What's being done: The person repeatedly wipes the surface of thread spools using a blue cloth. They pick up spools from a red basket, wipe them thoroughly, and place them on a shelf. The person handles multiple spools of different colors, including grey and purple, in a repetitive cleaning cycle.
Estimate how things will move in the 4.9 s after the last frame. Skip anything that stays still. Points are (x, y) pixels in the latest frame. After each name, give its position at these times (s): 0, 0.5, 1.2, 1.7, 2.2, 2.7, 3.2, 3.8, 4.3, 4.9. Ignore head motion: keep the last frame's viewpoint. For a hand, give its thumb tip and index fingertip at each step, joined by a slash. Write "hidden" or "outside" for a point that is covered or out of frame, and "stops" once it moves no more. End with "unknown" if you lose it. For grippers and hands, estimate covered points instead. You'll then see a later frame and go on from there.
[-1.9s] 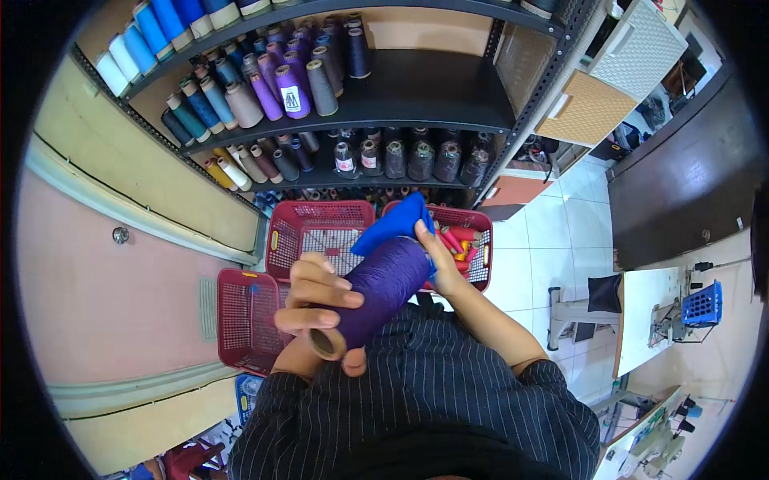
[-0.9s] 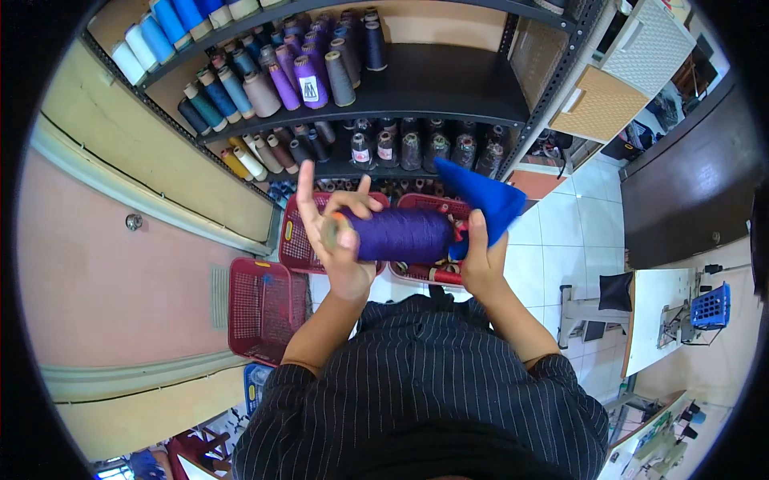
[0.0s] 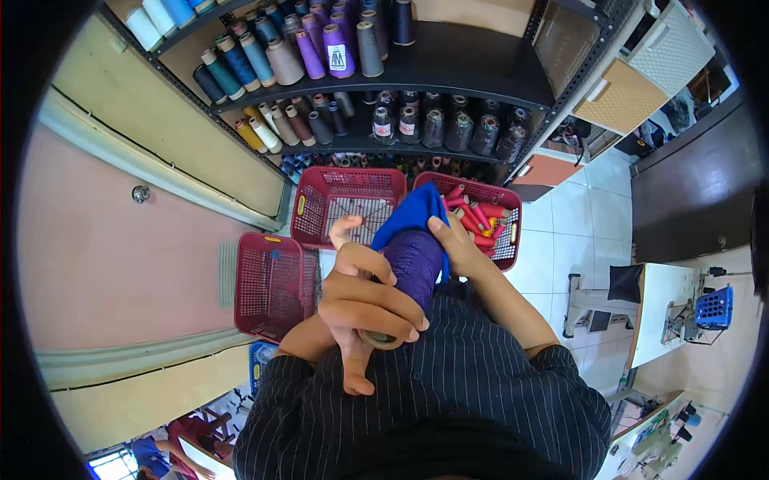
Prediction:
purple thread spool: (404, 278) (364, 236) (367, 277) (358, 247) (329, 217) (351, 241) (343, 289) (365, 232) (420, 210) (501, 168)
blue cloth: (415, 216) (459, 207) (420, 219) (417, 209) (398, 234) (427, 208) (416, 219) (430, 218) (450, 193) (516, 189)
left hand: (368, 399)/(405, 331) (314, 233)/(310, 216) (343, 336)/(335, 310) (295, 278)/(285, 224) (254, 215)/(275, 184) (287, 230)/(318, 196) (298, 318)/(312, 249) (290, 213)/(326, 181) (387, 212)/(389, 165) (460, 162)/(450, 129)
right hand: (429, 215)/(409, 229) (431, 226)/(423, 186) (431, 225)/(414, 230) (419, 202)/(398, 218) (389, 253)/(364, 244) (439, 213)/(432, 208) (428, 238)/(408, 227) (434, 221)/(418, 213) (464, 186)/(440, 180) (517, 179)/(500, 180)

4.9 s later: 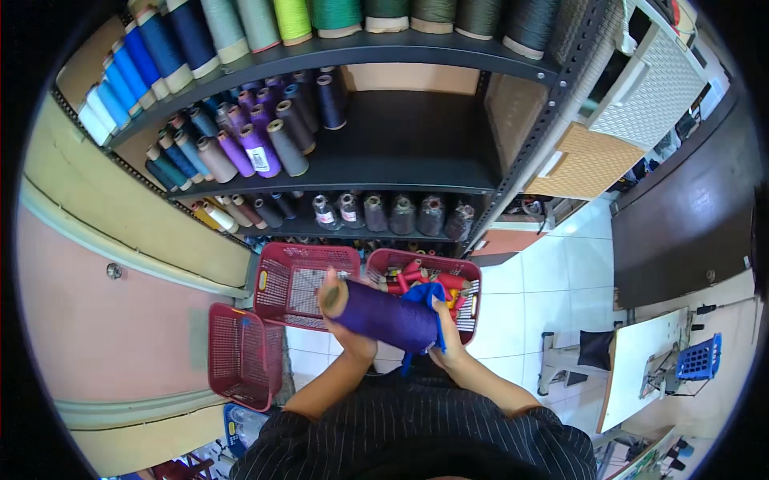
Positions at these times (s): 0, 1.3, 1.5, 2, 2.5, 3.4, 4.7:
purple thread spool: (381, 317) (358, 264) (353, 264) (302, 253) (270, 262) (208, 296) (264, 268)
blue cloth: (429, 305) (386, 263) (387, 256) (337, 238) (287, 259) (247, 263) (301, 234)
left hand: (322, 329)/(330, 271) (351, 264)/(334, 234) (337, 255)/(321, 232) (279, 249)/(281, 218) (259, 262)/(260, 228) (182, 326)/(193, 262) (264, 245)/(254, 230)
right hand: (429, 296)/(414, 294) (386, 274)/(371, 235) (384, 259)/(372, 248) (344, 241)/(330, 222) (283, 260)/(272, 230) (246, 280)/(242, 256) (309, 238)/(303, 226)

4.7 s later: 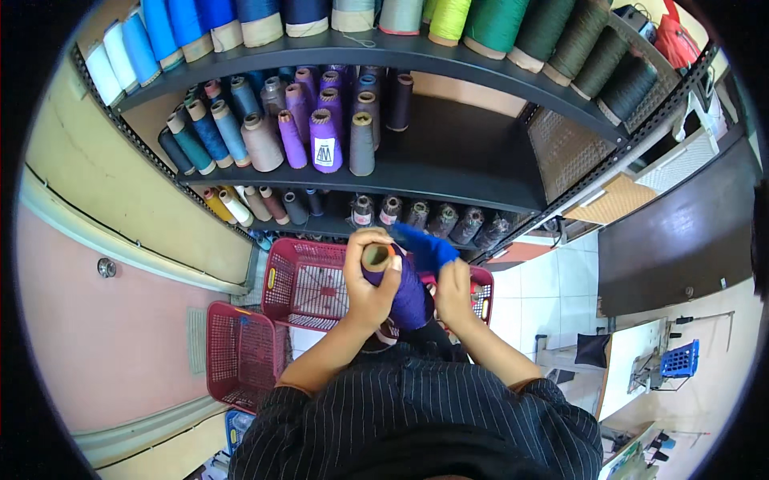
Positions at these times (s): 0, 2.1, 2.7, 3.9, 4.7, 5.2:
purple thread spool: (399, 286) (504, 287) (527, 342) (528, 310) (521, 328) (515, 326)
blue cloth: (427, 248) (527, 262) (526, 299) (528, 272) (541, 290) (554, 289)
left hand: (398, 259)/(386, 242) (487, 302)/(466, 276) (534, 389)/(524, 352) (476, 396)/(500, 345) (481, 397)/(502, 356) (465, 399)/(477, 367)
right hand: (443, 254)/(424, 239) (529, 263)/(506, 247) (513, 320)/(500, 299) (526, 269)/(505, 263) (534, 309)/(519, 279) (564, 287)/(542, 280)

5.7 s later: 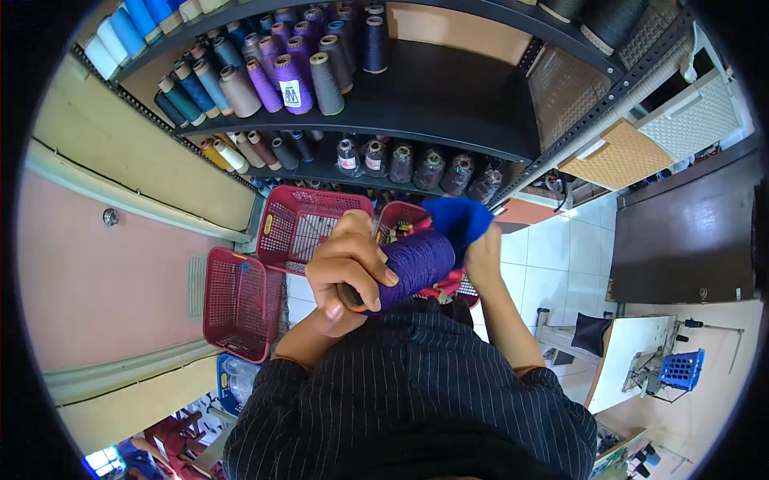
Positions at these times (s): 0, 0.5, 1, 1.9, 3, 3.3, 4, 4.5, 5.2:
purple thread spool: (402, 268) (410, 269) (426, 261) (452, 267) (458, 241) (442, 266) (280, 395) (262, 425) (273, 445)
blue cloth: (458, 222) (428, 231) (433, 229) (454, 238) (449, 196) (427, 230) (350, 325) (330, 335) (310, 361)
left hand: (334, 326)/(379, 300) (376, 317)/(399, 291) (395, 288)/(417, 278) (436, 275)/(445, 275) (424, 242)/(428, 248) (407, 268)/(418, 270) (251, 411)/(274, 399) (227, 441)/(259, 422) (242, 466)/(266, 443)
right hand: (463, 216)/(447, 203) (434, 235)/(421, 220) (437, 249)/(423, 225) (450, 248)/(435, 226) (462, 217)/(444, 193) (438, 237)/(422, 221) (364, 335)/(360, 326) (342, 341)/(336, 332) (328, 397)/(324, 373)

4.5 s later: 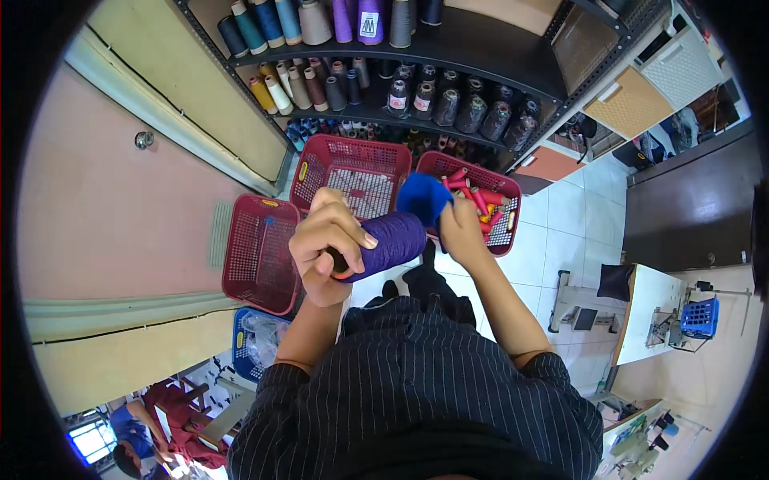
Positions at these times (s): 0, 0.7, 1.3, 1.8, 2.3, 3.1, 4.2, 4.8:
purple thread spool: (382, 244) (399, 287) (385, 299) (448, 213) (470, 70) (459, 28) (433, 15) (430, 13)
blue cloth: (423, 198) (434, 177) (392, 238) (417, 207) (522, 88) (530, 87) (539, 82) (539, 82)
left hand: (325, 266)/(361, 262) (341, 314)/(366, 296) (356, 332)/(374, 303) (382, 266)/(395, 255) (426, 85)/(421, 106) (439, 19)/(442, 28) (439, 38)/(416, 22) (439, 39)/(418, 28)
right hand: (437, 202)/(425, 202) (444, 233)/(439, 205) (393, 273)/(378, 235) (437, 202)/(410, 206) (543, 78)/(530, 76) (555, 71)/(555, 66) (430, 40)/(439, 22) (433, 39)/(440, 26)

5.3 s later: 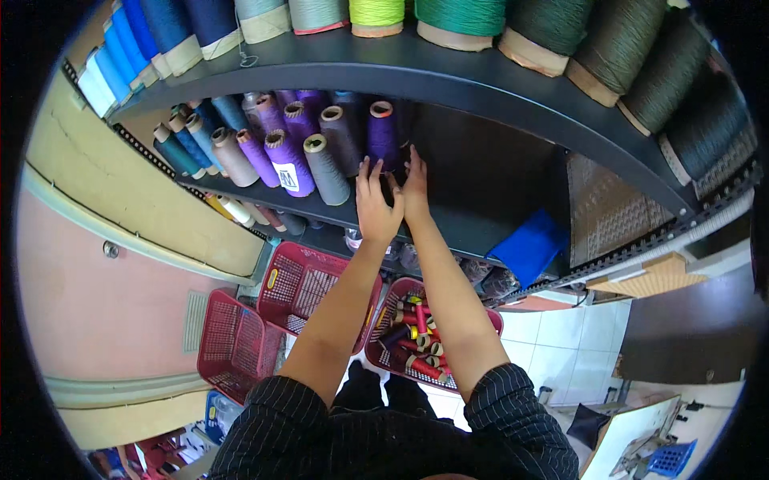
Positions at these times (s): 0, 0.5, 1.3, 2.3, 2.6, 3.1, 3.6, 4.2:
blue cloth: (530, 247) (530, 247) (530, 247) (530, 247) (530, 247) (530, 247) (537, 242) (274, 427)
dark purple thread spool: (393, 336) (393, 336) (393, 336) (383, 328) (393, 340) (391, 346) (326, 334) (309, 360)
left hand: (395, 185)/(378, 161) (402, 294)/(397, 260) (347, 363)/(350, 346) (382, 323)/(379, 319) (393, 334)/(386, 334) (395, 338)/(391, 335) (291, 312)/(333, 304) (269, 337)/(305, 308)
right hand: (391, 175)/(414, 147) (390, 273)/(406, 242) (437, 422)/(468, 420) (383, 333)/(385, 336) (391, 341)/(392, 345) (417, 366)/(420, 352) (527, 267)/(532, 249) (307, 432)/(293, 409)

